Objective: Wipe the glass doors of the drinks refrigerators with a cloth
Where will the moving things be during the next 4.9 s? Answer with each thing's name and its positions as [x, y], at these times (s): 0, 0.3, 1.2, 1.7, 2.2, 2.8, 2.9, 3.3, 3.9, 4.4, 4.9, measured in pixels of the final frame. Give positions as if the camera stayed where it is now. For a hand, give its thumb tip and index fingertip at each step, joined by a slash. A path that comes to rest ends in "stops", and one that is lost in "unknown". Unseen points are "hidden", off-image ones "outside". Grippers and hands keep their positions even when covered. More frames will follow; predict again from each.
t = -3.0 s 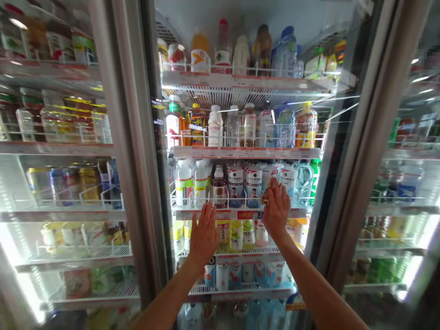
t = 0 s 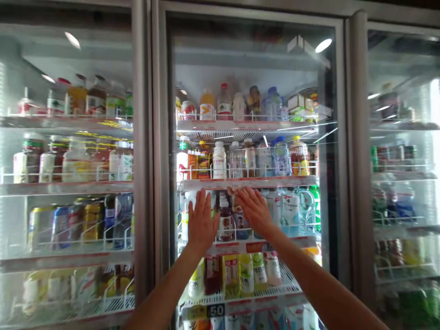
small beige-brown cleaning cloth: [240, 193] [306, 167] [300, 140] [283, 131] [279, 119] [267, 114] [260, 114] [271, 116] [272, 120] [280, 125] [274, 119]
left hand: [215, 213]/[209, 195] [218, 209]/[210, 192] [218, 183]/[209, 165] [214, 181]/[207, 163] [205, 163]/[194, 148] [210, 143]/[200, 125] [211, 143]/[200, 125] [211, 144]/[202, 126] [213, 144]/[206, 128] [281, 135]/[275, 119] [282, 133]/[279, 124]
right hand: [249, 204]/[240, 192] [298, 179]/[300, 164] [299, 151]/[299, 138] [284, 142]/[281, 130] [276, 129]/[273, 118] [262, 123]/[262, 111] [257, 126]/[256, 113] [270, 123]/[271, 113] [276, 129]/[276, 115] [306, 133]/[313, 114] [304, 137]/[307, 121]

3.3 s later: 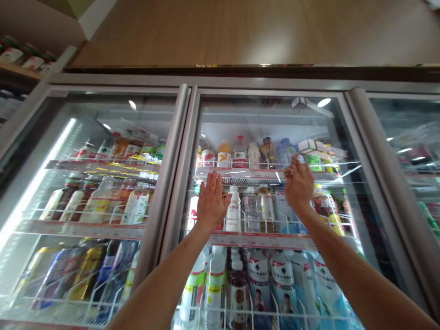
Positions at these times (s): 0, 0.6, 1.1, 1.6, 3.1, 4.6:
small beige-brown cleaning cloth: [291, 168] [292, 172] [301, 177] [294, 171] [295, 180] [226, 195]
left hand: [229, 194]/[221, 175] [231, 194]/[225, 177] [304, 187]/[295, 170] [305, 186]/[300, 175] [304, 199]/[301, 186] [241, 200]/[236, 187]
right hand: [290, 176]/[290, 164] [298, 182]/[296, 167] [335, 188]/[337, 169] [333, 191]/[332, 174] [335, 197]/[332, 180] [316, 202]/[313, 185]

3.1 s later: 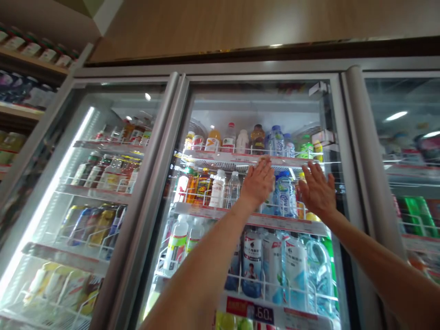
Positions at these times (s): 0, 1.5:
small beige-brown cleaning cloth: [265, 163] [200, 173]
left hand: [270, 180]/[271, 170] [212, 178]/[211, 167]
right hand: [301, 180]/[303, 164] [282, 184]/[283, 169]

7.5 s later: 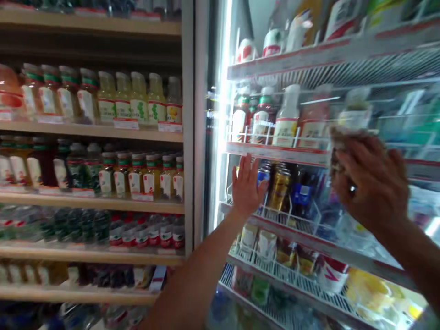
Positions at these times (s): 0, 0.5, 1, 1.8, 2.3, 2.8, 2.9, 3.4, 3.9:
small beige-brown cleaning cloth: [347, 151] [417, 108] outside outside outside [376, 37] outside outside [438, 51]
left hand: [266, 182]/[258, 159] [253, 160]/[249, 137] [246, 135]/[238, 109] [252, 119]/[245, 93] [251, 120]/[245, 95] stops
right hand: [371, 166]/[374, 144] [395, 133]/[409, 102] outside outside outside [396, 62]/[409, 18] outside [430, 65]/outside [417, 86]/outside

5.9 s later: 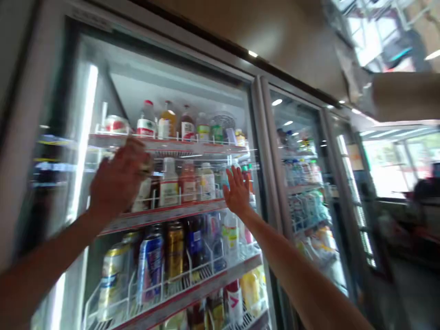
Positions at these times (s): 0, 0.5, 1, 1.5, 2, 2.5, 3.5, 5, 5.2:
small beige-brown cleaning cloth: [137, 156] [120, 140] [88, 140] [173, 130] [212, 146] [192, 164] hidden [150, 198] [191, 207]
left hand: [151, 171]/[154, 158] [149, 154]/[146, 144] [130, 149]/[129, 137] [191, 148]/[190, 140] [218, 160]/[219, 152] [200, 179]/[203, 168] unknown
right hand: [225, 185]/[229, 170] [238, 180]/[241, 167] [248, 178]/[250, 166] [253, 180]/[254, 166] [253, 179]/[257, 165] [248, 179]/[250, 165] [229, 183]/[231, 167] [237, 205]/[240, 187] [215, 213]/[216, 194]

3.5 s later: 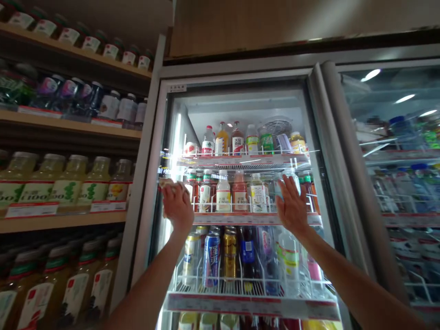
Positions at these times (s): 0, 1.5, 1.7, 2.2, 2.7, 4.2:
small beige-brown cleaning cloth: hidden [206, 203] [237, 215] [195, 227] [200, 233] [261, 251]
right hand: [277, 196]/[278, 178] [287, 223]/[288, 203] [260, 227]/[259, 207] [251, 240]/[249, 220] [265, 258]/[261, 236] [324, 275]/[323, 252]

